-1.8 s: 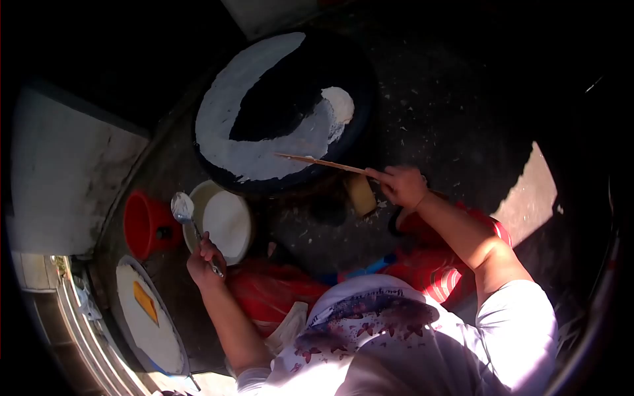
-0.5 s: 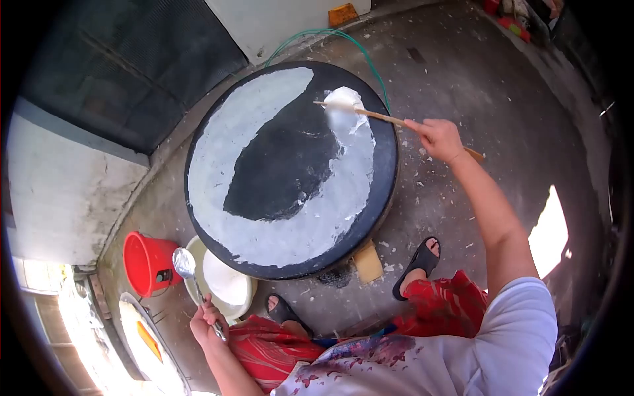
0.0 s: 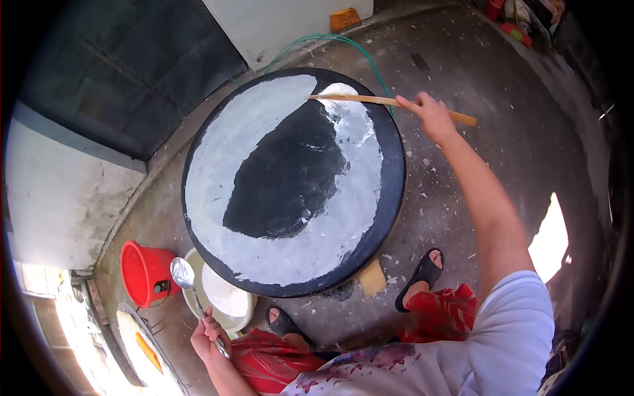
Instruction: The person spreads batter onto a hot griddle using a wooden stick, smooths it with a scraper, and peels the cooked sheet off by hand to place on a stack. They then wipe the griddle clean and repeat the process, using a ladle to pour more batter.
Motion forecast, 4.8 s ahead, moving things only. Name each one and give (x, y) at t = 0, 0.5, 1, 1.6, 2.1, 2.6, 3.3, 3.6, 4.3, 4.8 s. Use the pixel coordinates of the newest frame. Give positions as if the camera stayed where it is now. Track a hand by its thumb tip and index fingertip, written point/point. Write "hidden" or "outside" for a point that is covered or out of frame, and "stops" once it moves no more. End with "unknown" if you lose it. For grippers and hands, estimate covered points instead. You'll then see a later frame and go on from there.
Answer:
wooden spreading stick: (386, 102) (370, 113) (325, 143) (306, 157) (284, 187) (296, 185) (297, 239) (268, 267) (289, 239) (337, 191)
metal ladle: (196, 299) (197, 300) (194, 316) (192, 323) (192, 326) (189, 327) (191, 332) stops
left hand: (199, 319)/(207, 308) (201, 322)/(209, 312) (200, 333)/(206, 325) (199, 340)/(205, 332) stops
right hand: (424, 118)/(401, 101) (391, 127)/(381, 121) (352, 158)/(346, 151) (332, 173)/(328, 164) (313, 203)/(308, 193) (326, 207)/(320, 196) (331, 251)/(313, 231) (298, 285)/(281, 270) (326, 260)/(316, 243) (364, 234)/(359, 213)

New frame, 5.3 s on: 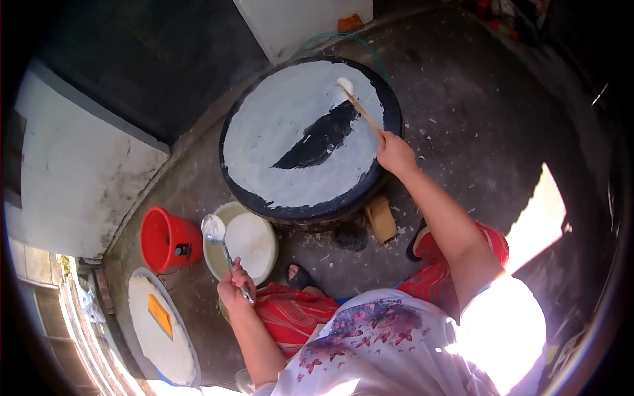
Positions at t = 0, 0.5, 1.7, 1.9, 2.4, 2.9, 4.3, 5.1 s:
wooden spreading stick: (368, 118) (386, 117) (341, 179) (324, 186) (336, 183) (367, 152) (388, 158) (364, 187)
metal ladle: (226, 252) (227, 251) (222, 262) (222, 262) (223, 262) (226, 260) (232, 252) (282, 239)
left hand: (228, 268)/(236, 259) (228, 266)/(236, 257) (226, 270)/(234, 262) (226, 271)/(233, 263) (226, 271)/(233, 263) (229, 268)/(236, 261) (230, 266)/(241, 258) (286, 250)/(295, 252)
right hand: (385, 145)/(386, 133) (402, 132)/(396, 128) (364, 187)/(353, 175) (348, 210)/(335, 189) (364, 208)/(353, 190) (386, 186)/(382, 165) (402, 181)/(398, 172) (380, 215)/(376, 203)

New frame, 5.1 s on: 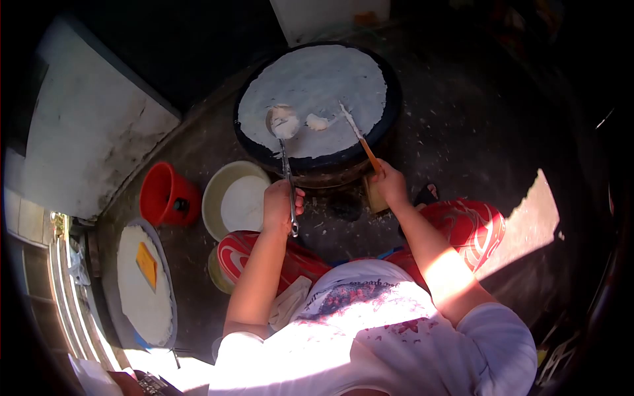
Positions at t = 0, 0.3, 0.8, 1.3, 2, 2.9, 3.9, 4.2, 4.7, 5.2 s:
wooden spreading stick: (364, 144) (329, 152) (299, 195) (337, 161) (295, 137) (232, 242) (226, 245) (236, 245) (235, 211) (254, 197)
metal ladle: (286, 166) (290, 163) (220, 169) (229, 222) (249, 232) stops
green spatula: hidden hidden (242, 284) (242, 284) (242, 284) (202, 266) (212, 276) (222, 270) (230, 269) (238, 271)
left hand: (287, 181)/(295, 184) (288, 172)/(299, 173) (210, 191)/(225, 178) (224, 233)/(229, 228) (242, 269)/(249, 267) (247, 285)/(253, 285) (237, 289)/(240, 292) (246, 285)/(252, 286) (247, 280)/(248, 284) (160, 267)/(148, 264)
right hand: (376, 171)/(373, 160) (349, 170)/(344, 159) (325, 203)/(320, 195) (360, 198)/(351, 186) (325, 178)/(318, 152) (235, 232)/(235, 233) (234, 229)/(230, 233) (237, 233)/(236, 233) (260, 205)/(256, 201) (297, 213)/(291, 200)

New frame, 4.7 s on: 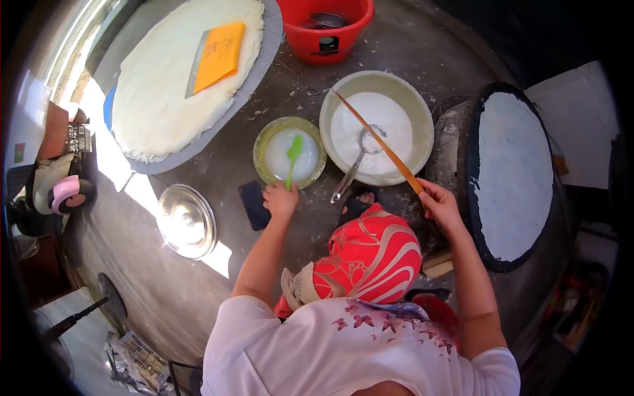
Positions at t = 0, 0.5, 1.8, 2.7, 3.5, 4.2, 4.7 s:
wooden spreading stick: (386, 149) (403, 152) stops
orange scraper: (216, 57) (216, 57) (511, 246) (560, 198) (472, 67) (368, 215) (523, 271)
left hand: (293, 187)/(286, 189) (244, 98)/(232, 76) (458, 264)/(481, 239) (483, 223)/(480, 196) (474, 202)/(464, 177) (439, 252)/(435, 222) (427, 254)/(431, 231)
right hand: (421, 196)/(417, 181) (407, 213)/(415, 197) (530, 272)/(535, 270) (565, 204)/(572, 204) (527, 86)/(525, 69) (489, 247)/(493, 235) (527, 280)/(529, 284)

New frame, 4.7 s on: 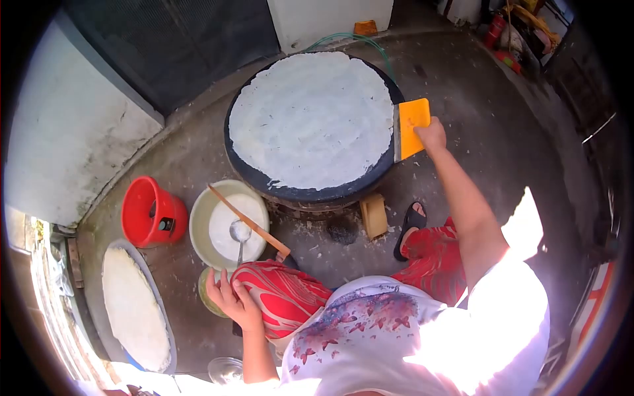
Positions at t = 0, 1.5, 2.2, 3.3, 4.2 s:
orange scraper: (411, 129) (256, 191) (317, 194) (283, 165) (312, 158)
thin round pancake sheet: (311, 121) (311, 121) (311, 121) (313, 106) (314, 100)
left hand: (235, 283)/(224, 272) (244, 271)/(234, 260) (265, 201)/(258, 173) (287, 130)/(287, 125) (293, 113)/(295, 111)
right hand: (418, 128)/(428, 123) (270, 201)/(266, 195) (342, 203)/(333, 194) (296, 173)/(295, 170) (284, 160)/(283, 157)

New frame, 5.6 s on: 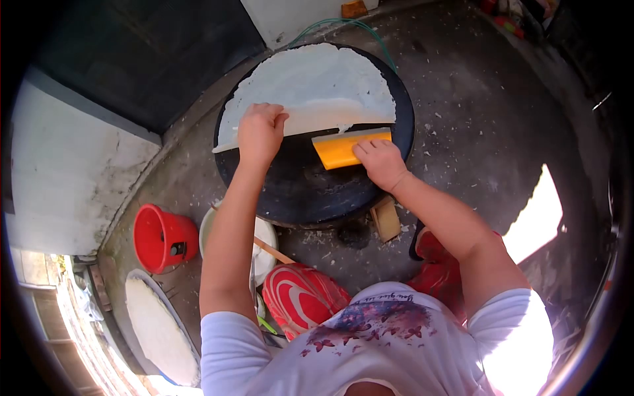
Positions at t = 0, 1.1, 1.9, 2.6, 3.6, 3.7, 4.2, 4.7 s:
orange scraper: (345, 148) (438, 127) (435, 133) (351, 85) (444, 136) (425, 152) (240, 142) (90, 266)
thin round pancake sheet: (309, 94) (332, 102) (298, 84) (292, 77) (310, 158) (305, 158) (149, 222) (95, 264)
left hand: (285, 116)/(280, 111) (412, 331)/(459, 310) (271, 117)/(268, 115) (255, 69)/(250, 69) (248, 211)/(248, 213) (237, 199)/(236, 200) (80, 251)/(76, 248) (71, 307)/(70, 304)
right hand: (364, 158)/(360, 152) (449, 137)/(452, 128) (447, 133)/(448, 131) (358, 77)/(370, 79) (463, 138)/(450, 127) (448, 129)/(435, 121) (208, 86)/(207, 30) (50, 247)/(52, 242)

